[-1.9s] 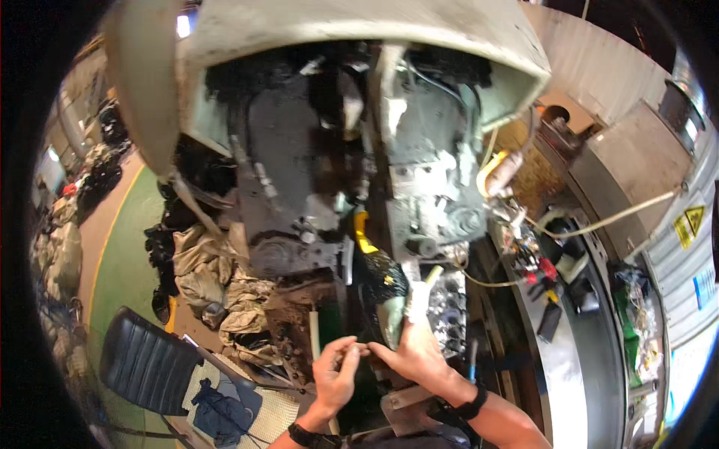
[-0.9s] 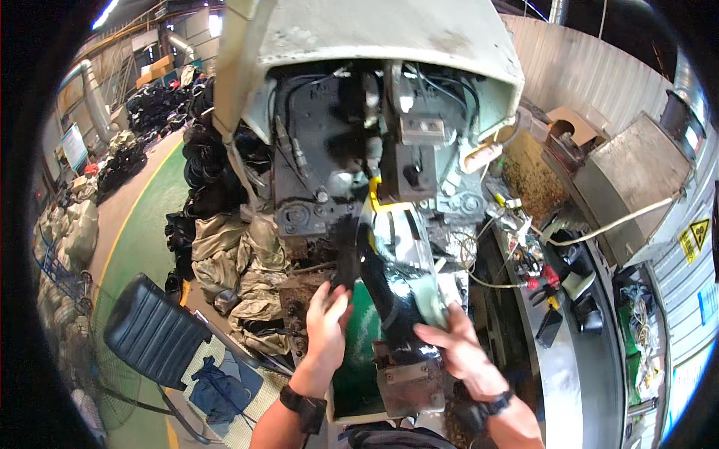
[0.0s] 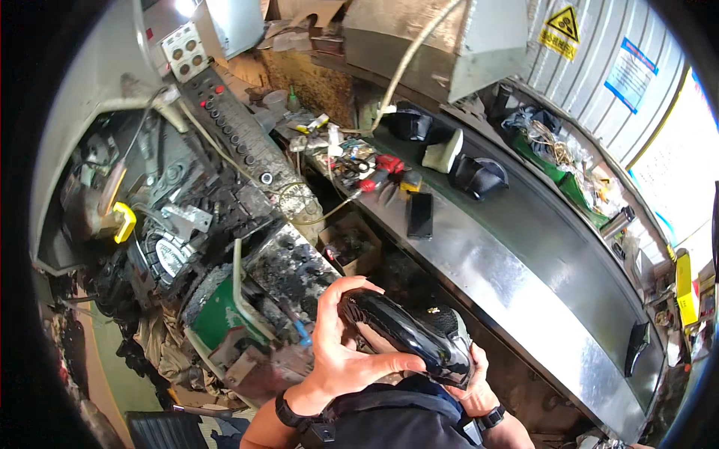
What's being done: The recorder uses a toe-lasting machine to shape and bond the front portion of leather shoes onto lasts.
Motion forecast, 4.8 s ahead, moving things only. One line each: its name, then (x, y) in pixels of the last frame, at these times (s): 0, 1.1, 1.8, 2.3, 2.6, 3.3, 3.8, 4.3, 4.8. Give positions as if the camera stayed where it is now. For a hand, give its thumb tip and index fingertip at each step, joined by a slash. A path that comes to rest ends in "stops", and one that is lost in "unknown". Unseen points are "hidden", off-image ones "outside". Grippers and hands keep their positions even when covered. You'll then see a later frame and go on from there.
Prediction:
glossy black patent shoe on a last: (407, 337) (532, 279) (526, 237) (589, 301) (618, 315) stops
black leather shoe upper: (480, 176) (480, 176) (480, 176) (480, 176) (480, 176) (528, 261) (532, 288) (550, 299) (496, 279)
pale green shoe last: (444, 153) (444, 153) (444, 153) (444, 153) (444, 153) (461, 176) (482, 209) (500, 274) (485, 320)
left hand: (418, 367)/(362, 274) (542, 262)/(535, 237) (491, 208)/(488, 221) (448, 266)/(446, 263) (411, 261)/(408, 258) (470, 200)/(456, 174) (470, 227)/(487, 206) (509, 276)/(514, 284) (497, 240)/(490, 239)
right hand: (472, 341)/(444, 335) (494, 369)/(538, 328) (512, 283)/(540, 256) (598, 317)/(593, 312) (503, 242)/(505, 246) (554, 299)/(545, 294) (549, 326)/(538, 320) (560, 334)/(558, 332) (483, 321)/(523, 307)

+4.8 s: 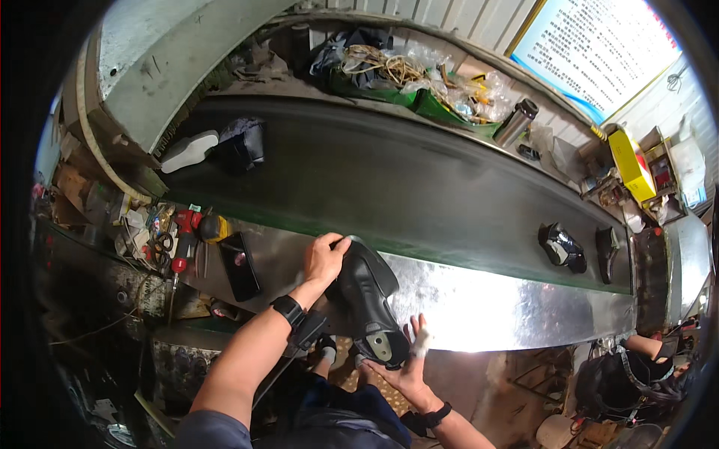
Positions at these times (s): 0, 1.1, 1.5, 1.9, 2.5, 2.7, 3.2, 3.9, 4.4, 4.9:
black leather shoe upper: (364, 297) (323, 375) outside hidden hidden hidden hidden hidden hidden hidden
pale green shoe last: (379, 345) (365, 424) outside hidden outside hidden outside outside outside outside
left hand: (346, 240)/(340, 240) (308, 296)/(292, 299) (151, 414)/(153, 410) unknown
right hand: (371, 360)/(413, 323) (377, 370)/(378, 326) (234, 418)/(233, 410) outside (140, 434)/(144, 437) (140, 434)/(143, 436) (142, 425)/(145, 424) (147, 436)/(151, 434) (147, 430)/(150, 432) (143, 433)/(143, 431)

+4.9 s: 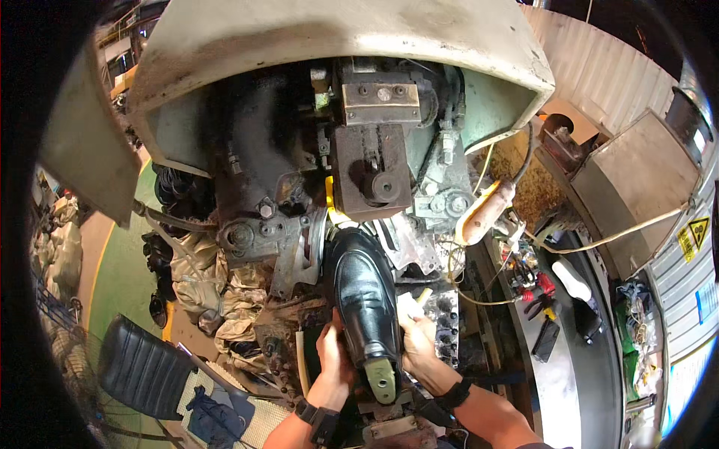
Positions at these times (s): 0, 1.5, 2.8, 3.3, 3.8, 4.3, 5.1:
black leather shoe upper: (364, 297) (366, 292) (370, 298) (369, 300) (383, 317) (383, 317) (376, 308)
pale green shoe last: (381, 379) (382, 366) (377, 349) (367, 348) (400, 374) (400, 374) (374, 343)
left hand: (335, 311)/(353, 312) (310, 316)/(312, 310) (406, 354)/(347, 321) (391, 356)/(340, 321) (435, 424)/(438, 405) unknown
right hand: (397, 306)/(393, 303) (403, 307)/(398, 304) (429, 343)/(436, 344) (427, 342)/(434, 348) (433, 337)/(438, 343) (437, 335)/(441, 340) (439, 338)/(444, 343)

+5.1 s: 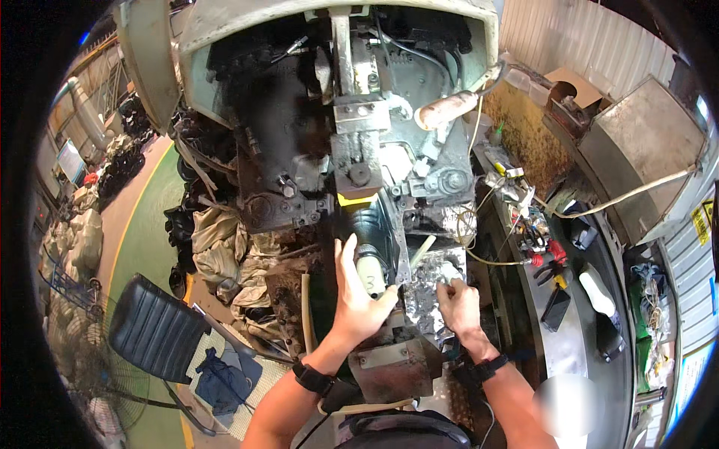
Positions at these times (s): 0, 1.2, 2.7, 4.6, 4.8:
black leather shoe upper: (371, 230) (361, 227) outside stops
pale green shoe last: (371, 275) (377, 274) hidden outside outside
black leather shoe upper: (609, 337) (609, 337) (609, 337) (597, 437) (551, 410)
pale green shoe last: (597, 292) (597, 292) (597, 292) (605, 398) (594, 380)
left hand: (391, 289)/(350, 239) (328, 253)/(324, 243) (487, 357)/(483, 358) (579, 410)/(571, 414) (584, 378)/(576, 382)
right hand: (441, 286)/(447, 293) (361, 294)/(398, 268) (592, 433)/(592, 433) outside (536, 444)/(555, 437)

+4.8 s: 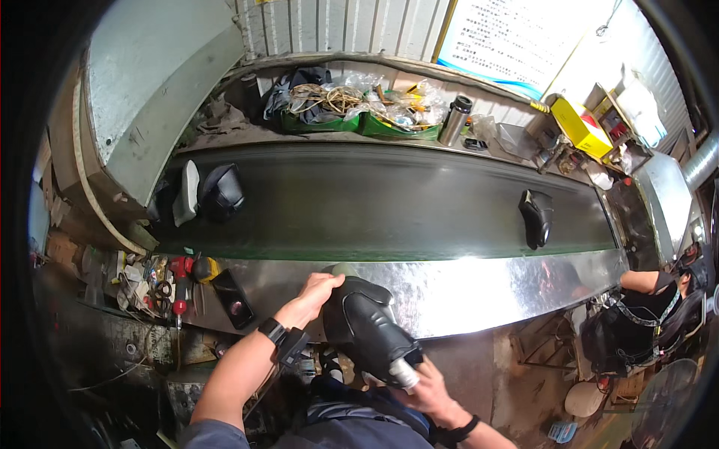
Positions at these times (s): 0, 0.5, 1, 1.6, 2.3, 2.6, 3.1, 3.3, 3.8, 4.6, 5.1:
black leather shoe upper: (368, 326) (359, 322) (350, 321) (259, 412) hidden hidden outside outside outside stops
pale green shoe last: (340, 281) (386, 353) (381, 360) outside hidden hidden outside outside hidden hidden hidden
left hand: (343, 271)/(346, 281) (336, 273)/(327, 279) (339, 284)/(322, 287) (199, 368)/(203, 370) unknown
right hand: (394, 386)/(394, 367) (381, 377)/(400, 330) (377, 378)/(387, 340) (285, 380)/(287, 373) outside outside outside outside outside (210, 387)/(213, 370) (214, 402)/(216, 372)

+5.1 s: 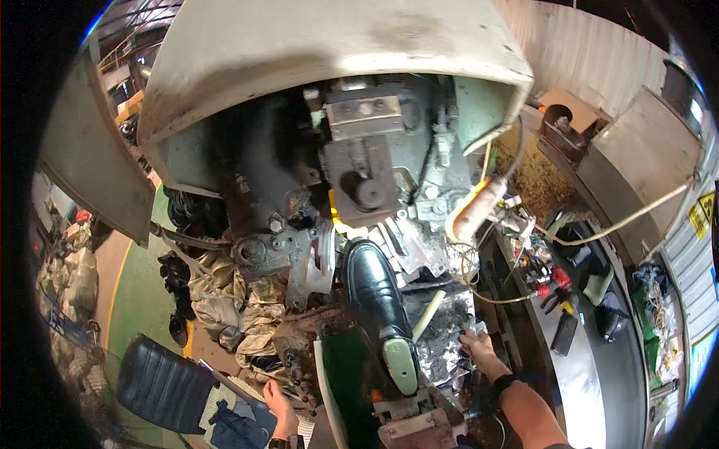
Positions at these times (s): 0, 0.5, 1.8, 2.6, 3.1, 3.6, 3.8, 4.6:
black leather shoe upper: (376, 294) (376, 294) (376, 294) (376, 294) (376, 294) (362, 301) (362, 301) (551, 381)
pale green shoe last: (400, 365) (400, 365) (400, 365) (400, 365) (400, 365) (366, 344) (369, 344) (564, 393)
small mint-green paper tag: (630, 323) (630, 323) (596, 329) hidden hidden hidden hidden hidden
left hand: (273, 381)/(274, 380) (381, 362)/(387, 348) (582, 332)/(582, 329) (548, 300)/(545, 306) (414, 336)/(378, 326) (395, 346)/(342, 334) (398, 347)/(343, 332) (527, 364)/(528, 364)
right hand: (462, 338)/(479, 330) (523, 385)/(522, 380) outside outside/(574, 447) (568, 392)/(570, 387) (562, 400)/(568, 388) (564, 392)/(570, 378) (599, 377)/(587, 371)

